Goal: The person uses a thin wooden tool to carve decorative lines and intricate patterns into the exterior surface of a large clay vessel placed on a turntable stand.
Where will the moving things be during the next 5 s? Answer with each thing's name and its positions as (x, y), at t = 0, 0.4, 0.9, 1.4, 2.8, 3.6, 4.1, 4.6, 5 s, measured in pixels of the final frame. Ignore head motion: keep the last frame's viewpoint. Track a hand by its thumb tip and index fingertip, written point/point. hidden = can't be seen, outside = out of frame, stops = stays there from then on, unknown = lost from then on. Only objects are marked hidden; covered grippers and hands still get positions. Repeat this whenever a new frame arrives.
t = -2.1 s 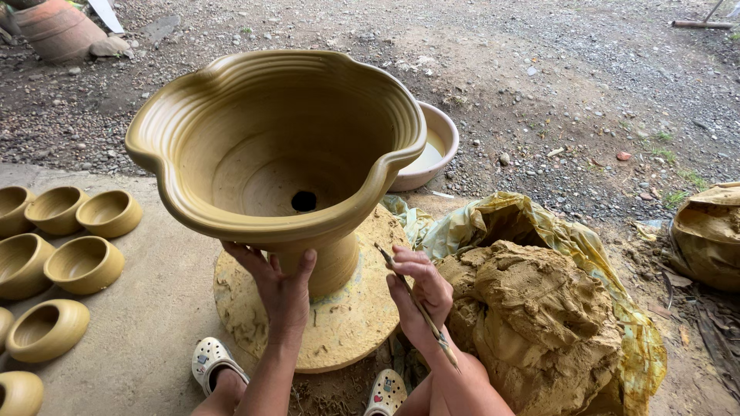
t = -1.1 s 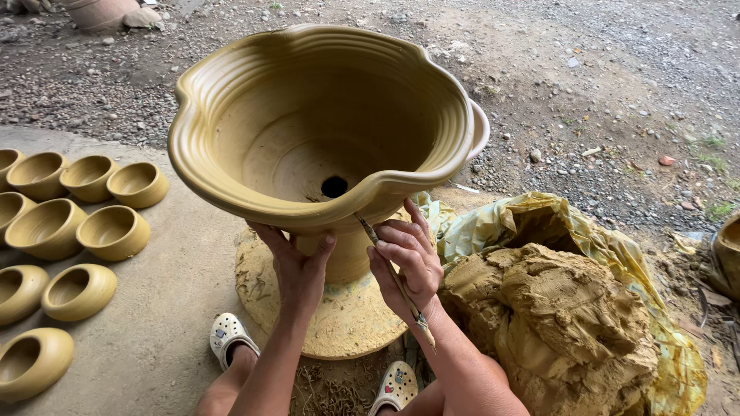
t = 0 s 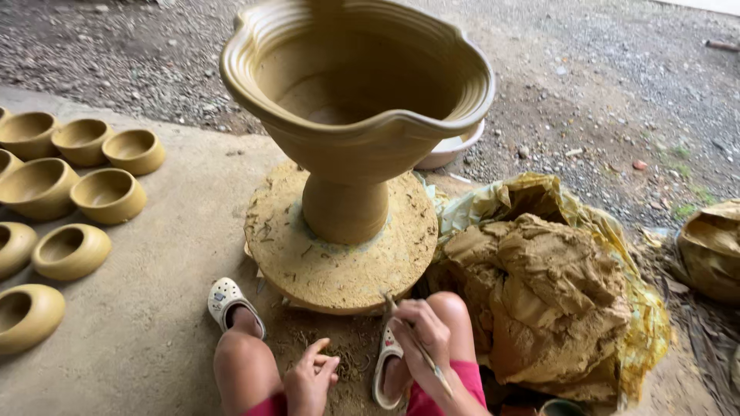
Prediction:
thin wooden carving tool: (419, 347) (426, 317) (392, 214) (374, 211) (393, 205) (440, 197) (453, 244) (432, 209) (423, 200)
left hand: (335, 360)/(326, 347) (318, 305)/(277, 275) (361, 161)/(273, 108) (356, 168)/(269, 114) (358, 168)/(271, 125) (357, 168)/(270, 124) (327, 179)/(277, 158) (329, 210)/(298, 189) (356, 199)/(305, 159)
right hand: (393, 321)/(395, 313) (403, 290)/(409, 285) (376, 186)/(384, 184) (361, 183)/(365, 179) (379, 183)/(380, 181) (423, 180)/(422, 175) (422, 201)/(420, 203) (405, 187)/(410, 182) (393, 178)/(397, 171)

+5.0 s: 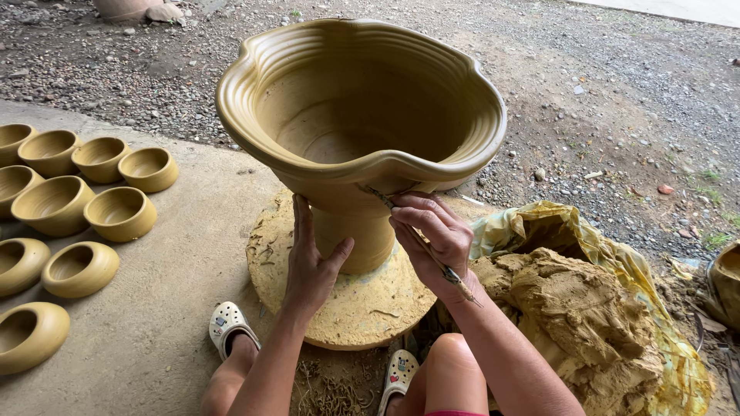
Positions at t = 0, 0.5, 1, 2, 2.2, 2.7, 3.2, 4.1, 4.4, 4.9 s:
thin wooden carving tool: (424, 245) (446, 244) (455, 294) (429, 250) (426, 250) (427, 250) (433, 261) (424, 257) (421, 260) (414, 287)
left hand: (353, 237)/(300, 192) (353, 239)/(300, 193) (346, 248)/(331, 220) (349, 212)/(271, 174) (349, 212)/(273, 174) (352, 212)/(274, 177) (351, 212)/(274, 178) (354, 213)/(276, 180) (342, 215)/(277, 192) (323, 225)/(284, 208)
right hand: (392, 219)/(395, 213) (416, 214)/(419, 209) (415, 248)/(421, 250) (417, 221)/(427, 220) (417, 221)/(423, 224) (413, 217)/(424, 218) (418, 222)/(423, 225) (404, 222)/(414, 223) (404, 227)/(409, 232) (401, 256)/(406, 252)

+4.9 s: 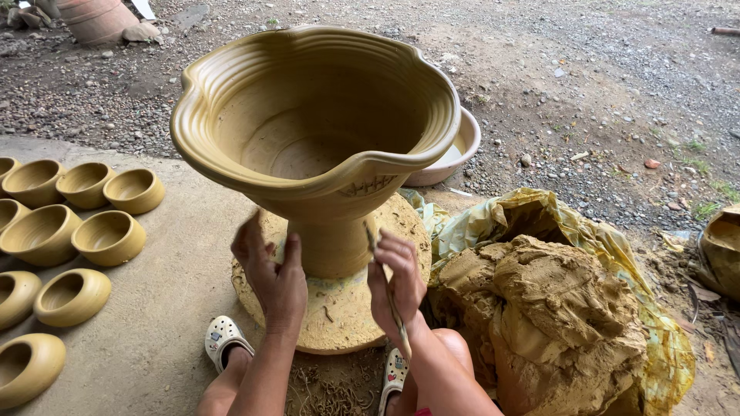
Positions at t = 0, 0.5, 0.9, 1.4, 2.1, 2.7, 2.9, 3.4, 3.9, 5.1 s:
thin wooden carving tool: (387, 289) (379, 266) (369, 266) (369, 265) (391, 259) (384, 264) (378, 272) (391, 265) (383, 264) (385, 259)
left hand: (295, 234)/(256, 221) (326, 215)/(237, 191) (325, 216)/(238, 193) (319, 221)/(237, 194) (328, 220)/(237, 194) (325, 221)/(234, 192) (326, 222)/(234, 192) (338, 222)/(245, 200) (331, 219)/(243, 195) (323, 219)/(236, 188)
right hand: (373, 258)/(376, 255) (368, 234)/(374, 230) (364, 234)/(366, 236) (364, 241)/(365, 242) (381, 231)/(389, 233) (377, 234)/(381, 236) (373, 241)/(375, 243) (377, 237)/(384, 237) (370, 234)/(373, 237) (370, 230)/(369, 231)

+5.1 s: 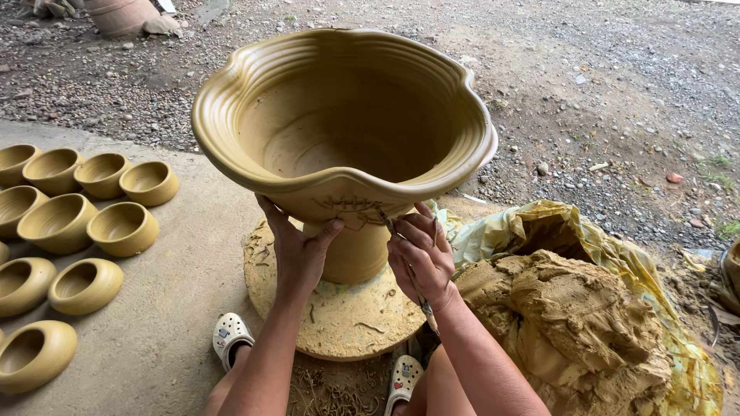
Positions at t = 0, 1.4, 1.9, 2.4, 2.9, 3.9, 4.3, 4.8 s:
thin wooden carving tool: (408, 268) (417, 268) (454, 254) (468, 309) (425, 322) (394, 274) (393, 280) (398, 293)
round turntable with pedestal stand: (343, 284) (342, 283) (342, 286) (339, 287) (343, 283) (359, 276) stops
left hand: (344, 221)/(256, 185) (341, 224)/(257, 185) (340, 225)/(256, 186) (341, 242)/(281, 212) (318, 274)/(333, 286) (322, 221)/(243, 177) (332, 225)/(252, 196) (338, 227)/(256, 200)
right hand: (393, 236)/(392, 237) (396, 237)/(398, 236) (433, 227)/(431, 228) (437, 268)/(436, 268) (394, 285)/(395, 290) (388, 240)/(395, 246) (391, 242)/(396, 248) (383, 254)/(379, 263)

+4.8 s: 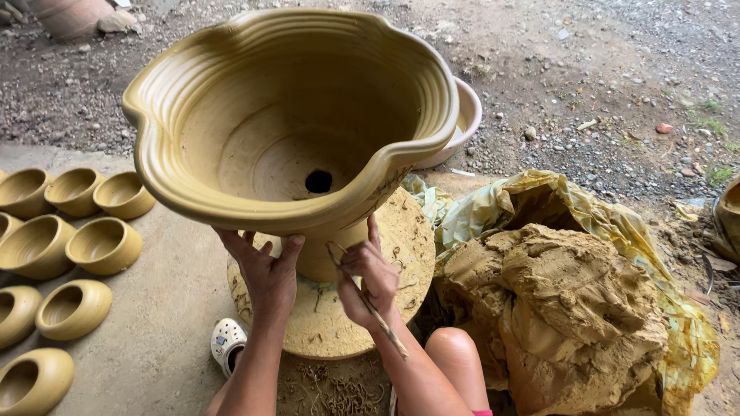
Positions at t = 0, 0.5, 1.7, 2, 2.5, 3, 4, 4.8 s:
thin wooden carving tool: (368, 303) (393, 276) (403, 275) (391, 279) (354, 310) (400, 283) (393, 276) (388, 283)
left hand: (300, 238)/(212, 217) (307, 237)/(217, 219) (307, 232)/(211, 203) (308, 233)/(212, 208) (313, 233)/(219, 211) (308, 233)/(217, 209) (316, 233)/(227, 217) (305, 236)/(223, 214)
right hand: (350, 262)/(344, 273) (380, 238)/(388, 237) (390, 230)/(395, 233) (382, 233)/(385, 238) (341, 250)/(343, 257) (386, 233)/(388, 238) (380, 238)/(388, 235) (372, 241)/(374, 247)

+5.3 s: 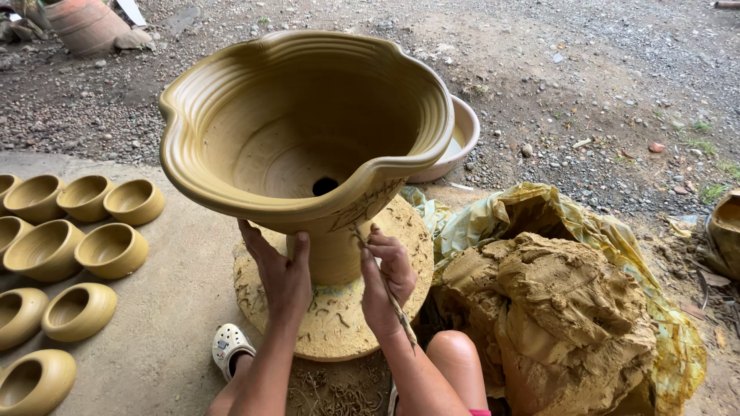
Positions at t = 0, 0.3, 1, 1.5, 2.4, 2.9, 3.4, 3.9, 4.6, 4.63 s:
thin wooden carving tool: (385, 287) (396, 280) (389, 285) (392, 278) (390, 273) (400, 275) (412, 274) (401, 274) (421, 281) (413, 280)
round turntable with pedestal stand: (333, 284) (331, 286) (328, 286) (327, 287) (321, 287) (320, 287) (319, 289) stops
left hand: (307, 229)/(237, 215) (324, 231)/(238, 218) (308, 234)/(237, 211) (305, 235)/(234, 208) (315, 230)/(238, 210) (308, 232)/(233, 210) (308, 228)/(233, 206) (319, 232)/(239, 216) (312, 233)/(236, 213) (313, 233)/(236, 212)
right hand: (366, 250)/(369, 255) (379, 241)/(384, 243) (370, 245)/(372, 250) (375, 241)/(377, 244) (373, 239)/(376, 242) (379, 236)/(380, 237) (392, 237)/(392, 237) (371, 237)/(376, 237) (392, 229)/(394, 231) (385, 234)/(387, 235)

